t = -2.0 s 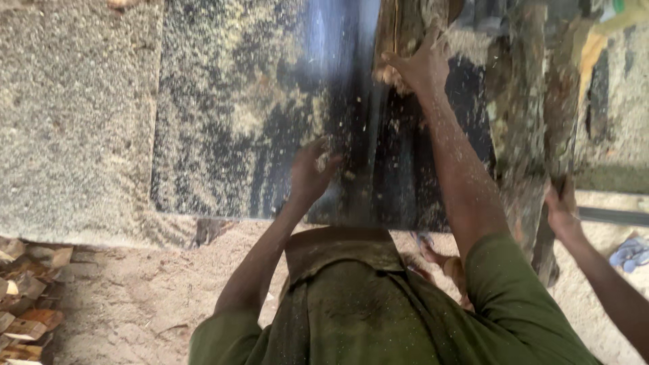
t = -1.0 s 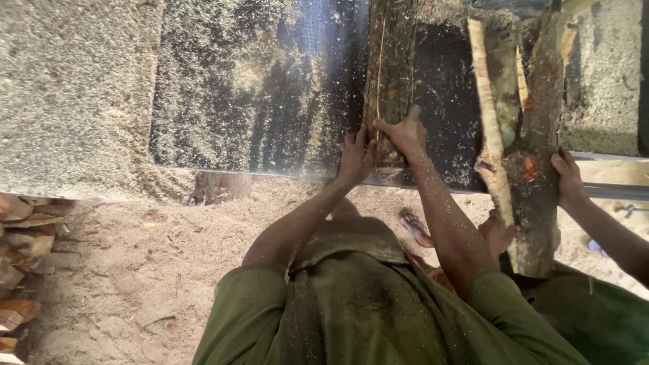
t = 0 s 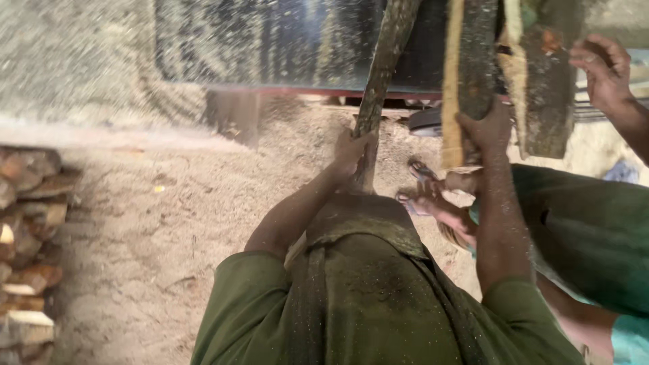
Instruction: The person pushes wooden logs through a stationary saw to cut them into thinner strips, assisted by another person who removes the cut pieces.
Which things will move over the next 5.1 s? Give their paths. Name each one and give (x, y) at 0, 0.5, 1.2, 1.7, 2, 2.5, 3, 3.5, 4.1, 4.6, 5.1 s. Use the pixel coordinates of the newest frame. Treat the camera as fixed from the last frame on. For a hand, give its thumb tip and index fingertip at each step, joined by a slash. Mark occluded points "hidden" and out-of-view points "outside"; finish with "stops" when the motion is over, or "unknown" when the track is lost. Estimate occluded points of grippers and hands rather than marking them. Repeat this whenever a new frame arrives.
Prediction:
dark bark-covered log: (471, 76) (459, 122) (459, 122) (459, 122) hidden hidden hidden hidden hidden hidden hidden
thin dark bark strip: (380, 81) (345, 131) hidden hidden hidden hidden hidden hidden hidden hidden hidden
left hand: (378, 127)/(372, 131) (351, 189)/(344, 197) outside outside (263, 335)/(249, 339) (277, 302)/(266, 311) (260, 200)/(247, 200) (326, 6)/outside outside outside (405, 120)/(398, 46)
right hand: (449, 111)/(486, 86) (365, 212)/(370, 181) (344, 265)/(338, 244) (307, 298)/(301, 283) (333, 281)/(329, 268) (268, 188)/(266, 177) (453, 123)/(460, 113) outside outside outside (438, 52)/(434, 58)

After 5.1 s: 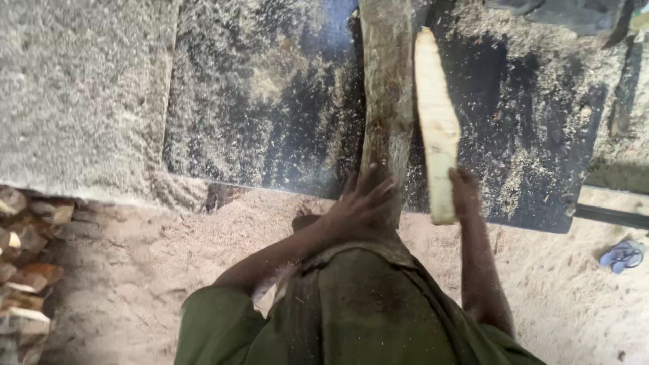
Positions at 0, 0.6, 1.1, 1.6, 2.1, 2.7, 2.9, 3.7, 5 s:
pale bark-covered log: (386, 106) outside hidden hidden hidden hidden outside (405, 27) (368, 48)
tapered pale wood slab: (437, 122) (422, 111) (538, 144) (546, 146) stops
left hand: (396, 257)/(401, 187) outside (285, 178)/(254, 150) (292, 171)/(269, 154) (297, 148)/(274, 133) (294, 159)/(273, 146) (321, 129)/(300, 110) (414, 17)/outside (385, 77)/(377, 34)
right hand: (448, 166)/(444, 165) (403, 147)/(448, 114) (501, 160)/(558, 142) (419, 157)/(450, 136) (423, 156)/(452, 138) (423, 168)/(450, 149) (420, 147)/(450, 123) outside/(420, 15) (393, 155)/(428, 121)

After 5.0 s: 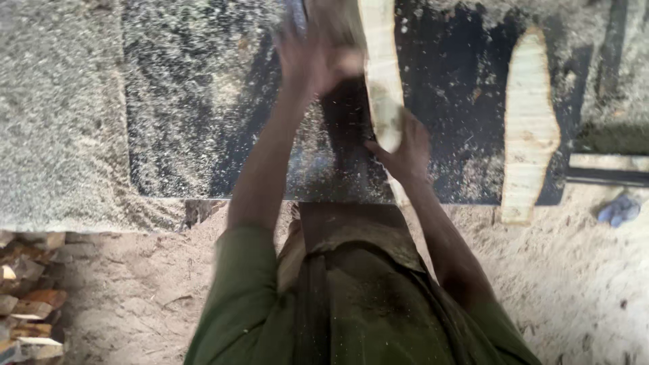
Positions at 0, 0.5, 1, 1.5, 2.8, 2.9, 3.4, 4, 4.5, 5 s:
pale bark-covered log: (333, 35) hidden hidden hidden (411, 90) (426, 105) (463, 137) (467, 143) stops
long pale wood slab: (383, 81) (500, 96) (552, 188) stops
left hand: (354, 66)/(339, 20) (294, 149)/(272, 122) (296, 151)/(269, 124) (297, 153)/(271, 125) (407, 191)/(394, 171) (419, 219)/(415, 201) (432, 213)/(439, 216) (279, 227)/(271, 205) (243, 292)/(231, 297) (245, 218)/(223, 215)
right hand: (373, 147)/(405, 108) (461, 144)/(493, 123) (410, 153)/(431, 129) (373, 163)/(394, 138) (395, 168)/(442, 138) (409, 195)/(454, 164) (414, 201)/(451, 176) (333, 206)/(339, 167) (312, 199)/(307, 167) (351, 172)/(358, 139)

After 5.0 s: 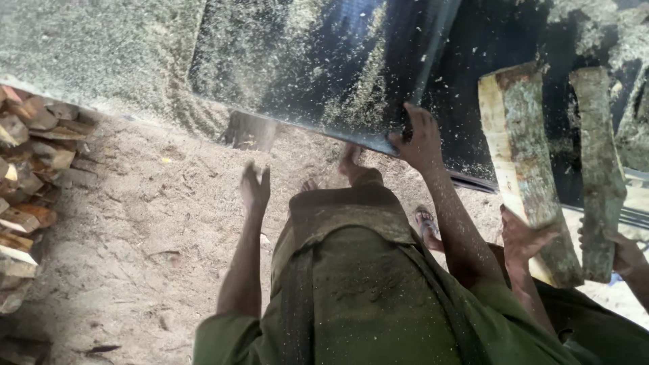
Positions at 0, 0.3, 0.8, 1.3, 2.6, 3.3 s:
left hand: (272, 162)/(251, 155) (319, 82)/(298, 59) (322, 82)/(302, 61) (322, 83)/(302, 61) outside (472, 4)/outside
right hand: (390, 135)/(406, 102) (396, 118)/(418, 90) (397, 121)/(417, 97) (398, 119)/(417, 97) outside outside

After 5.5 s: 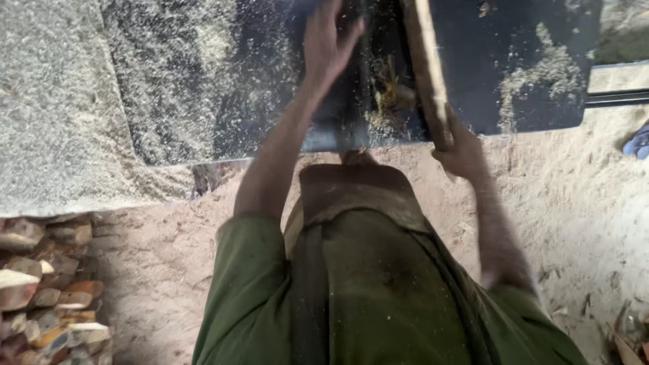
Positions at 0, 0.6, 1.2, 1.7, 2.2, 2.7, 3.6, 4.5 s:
brown bark slab: (428, 71) (419, 87) hidden hidden hidden hidden hidden hidden
knotty log with yellow patch: hidden hidden hidden hidden outside outside (351, 57) hidden
left hand: (365, 17)/outside (271, 161)/(236, 146) (287, 226)/(290, 229) (360, 247)/(360, 237) (463, 221)/(489, 195) outside (379, 169)/(366, 133) outside
right hand: (434, 157)/(450, 122) (460, 165)/(472, 161) (262, 27)/outside (425, 96)/(439, 77) (415, 98)/(426, 83) outside (367, 146)/(388, 115) (412, 128)/(427, 103)

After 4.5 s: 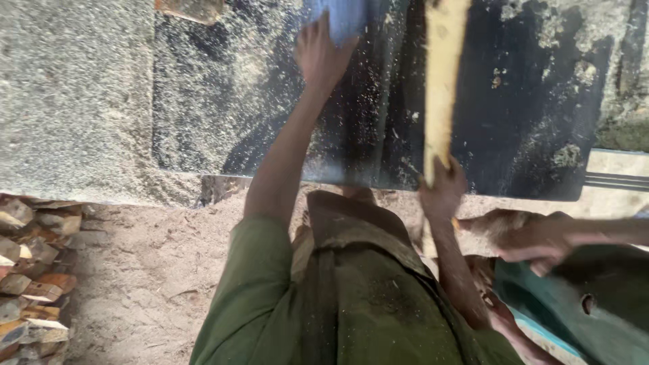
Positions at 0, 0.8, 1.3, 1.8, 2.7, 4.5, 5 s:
knotty log with yellow patch: hidden hidden hidden outside (411, 70) (522, 189) hidden
narrow yellow wood slab: (441, 106) (528, 107) stops
left hand: (358, 42)/(323, 9) (294, 128)/(263, 103) (296, 130)/(268, 106) (329, 110)/(304, 93) (390, 135)/(379, 115) (248, 317)/(237, 331) (250, 246)/(242, 250)
right hand: (418, 177)/(435, 157) (408, 154)/(434, 130) (406, 146)/(432, 129) outside (393, 95)/(429, 88) (330, 146)/(335, 122) unknown

